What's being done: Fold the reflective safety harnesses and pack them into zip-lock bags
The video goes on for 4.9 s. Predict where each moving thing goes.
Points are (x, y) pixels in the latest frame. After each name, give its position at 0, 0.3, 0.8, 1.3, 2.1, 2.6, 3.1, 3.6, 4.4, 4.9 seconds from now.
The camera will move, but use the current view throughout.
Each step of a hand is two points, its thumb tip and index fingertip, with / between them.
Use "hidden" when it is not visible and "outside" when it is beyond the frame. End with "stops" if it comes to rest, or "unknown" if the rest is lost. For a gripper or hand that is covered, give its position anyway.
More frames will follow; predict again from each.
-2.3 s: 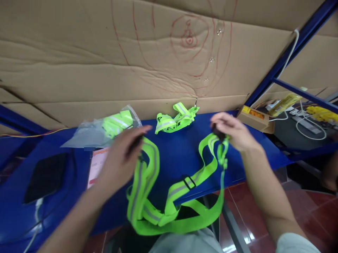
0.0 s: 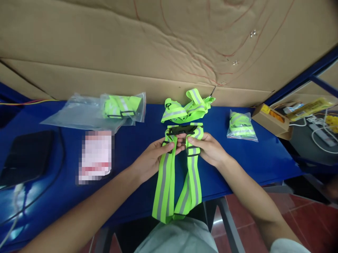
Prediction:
neon green reflective harness: (178, 169) (178, 166) (175, 165) (177, 161) (175, 172) (177, 173) (176, 174) (171, 175) (174, 163) (179, 154)
left hand: (177, 143)/(180, 139) (182, 150)/(179, 142) (183, 152)/(179, 141) (184, 157)/(187, 155) (182, 150)/(188, 146) (167, 141)/(189, 146) (183, 156)/(183, 148) (171, 144)/(186, 149) (183, 153)/(187, 151) (183, 157)/(183, 141)
right hand: (187, 138)/(180, 137) (181, 143)/(178, 143) (182, 143)/(177, 138) (178, 136)/(181, 130) (185, 147)/(179, 132) (188, 147)/(177, 137) (186, 153)/(181, 128) (185, 153)/(174, 150) (182, 147)/(181, 135) (184, 145)/(181, 132)

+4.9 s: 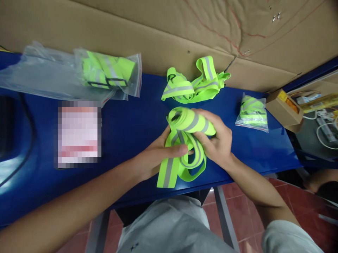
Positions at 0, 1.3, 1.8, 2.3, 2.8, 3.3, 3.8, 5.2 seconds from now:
neon green reflective harness: (185, 142) (182, 150) (176, 131) (185, 133) (186, 130) (188, 131) (176, 126) (202, 116)
clear zip-lock bag: (38, 74) (38, 74) (38, 74) (38, 74) (38, 74) (38, 74) (38, 74) outside
left hand: (193, 147)/(189, 126) (197, 150)/(197, 147) (190, 137)/(183, 123) (197, 144)/(198, 138) (203, 151)/(199, 141) (198, 154)/(199, 141) (183, 131)/(185, 115) unknown
right hand: (193, 132)/(191, 114) (196, 139)/(187, 122) (198, 142)/(188, 115) (190, 126)/(190, 122) (189, 128)/(193, 113) (193, 136)/(197, 113) (192, 143)/(177, 141) (209, 109)/(199, 106)

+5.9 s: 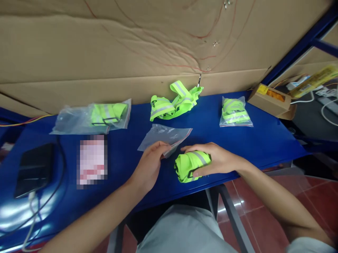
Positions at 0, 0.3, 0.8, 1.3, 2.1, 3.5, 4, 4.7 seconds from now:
neon green reflective harness: (191, 165) (189, 168) (193, 164) (195, 154) (182, 156) (165, 155) (162, 158) (147, 162)
clear zip-lock bag: (165, 139) (173, 141) (151, 153) (140, 179) (137, 174) (129, 166) (113, 157) (118, 155)
left hand: (171, 148)/(168, 153) (174, 151)/(171, 156) (171, 178)/(172, 179) (172, 174)/(159, 143) (180, 175)/(173, 138) (171, 167)/(165, 139) (166, 155)/(162, 130) (155, 142)/(161, 137)
right hand: (194, 180)/(182, 155) (191, 184)/(180, 157) (191, 162)/(186, 156) (193, 153)/(190, 145) (174, 158)/(177, 143) (161, 151)/(159, 150) (155, 150)/(163, 161) (162, 150)/(164, 148)

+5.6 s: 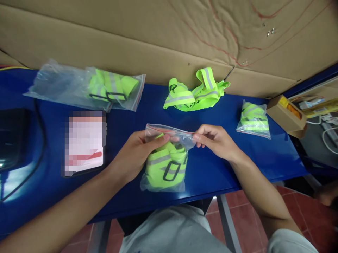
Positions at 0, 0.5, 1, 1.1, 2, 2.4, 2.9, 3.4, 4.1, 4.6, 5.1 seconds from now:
neon green reflective harness: (166, 164) (165, 160) (168, 163) (170, 163) (174, 171) (175, 173) (174, 177) (172, 181) (185, 154) (186, 153) (231, 117)
clear zip-lock bag: (167, 158) (167, 153) (170, 156) (171, 157) (175, 166) (176, 168) (175, 172) (171, 178) (188, 152) (191, 150) (236, 115)
left hand: (173, 133)/(174, 135) (161, 126)/(168, 125) (160, 128)/(170, 128) (162, 130)/(172, 131) (173, 136)/(179, 136) (177, 136)/(184, 140) (178, 139)/(178, 143) (182, 145)/(179, 147) (191, 176)/(174, 128) (181, 163)/(170, 135) (184, 146)/(187, 126)
right hand: (193, 137)/(197, 141) (195, 138)/(195, 139) (192, 138)/(196, 141) (192, 140)/(195, 141) (191, 145)/(193, 145) (190, 145)/(193, 146) (184, 146)/(186, 148) (184, 147)/(184, 148) (205, 124)/(202, 131) (209, 160)/(192, 136) (243, 112)/(246, 107)

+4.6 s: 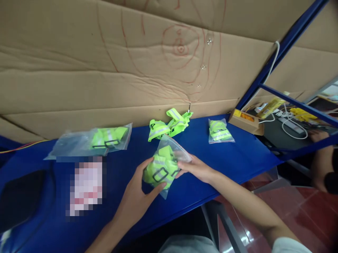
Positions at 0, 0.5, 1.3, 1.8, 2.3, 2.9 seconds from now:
neon green reflective harness: (162, 168) (199, 134) (193, 130) stops
clear zip-lock bag: (165, 164) (202, 132) (193, 129) stops
neon green reflective harness: (166, 127) (166, 127) (160, 149) (156, 151) (160, 161) (165, 160)
left hand: (163, 179)/(152, 160) (164, 165)/(163, 150) (155, 166)/(152, 148) (139, 151)/(143, 155) (149, 157)/(159, 159) (156, 168)/(158, 154)
right hand: (176, 167)/(168, 155) (205, 128)/(209, 124) (158, 171)/(150, 162) (171, 152)/(164, 137) (165, 162)/(162, 149) (172, 141)/(163, 149)

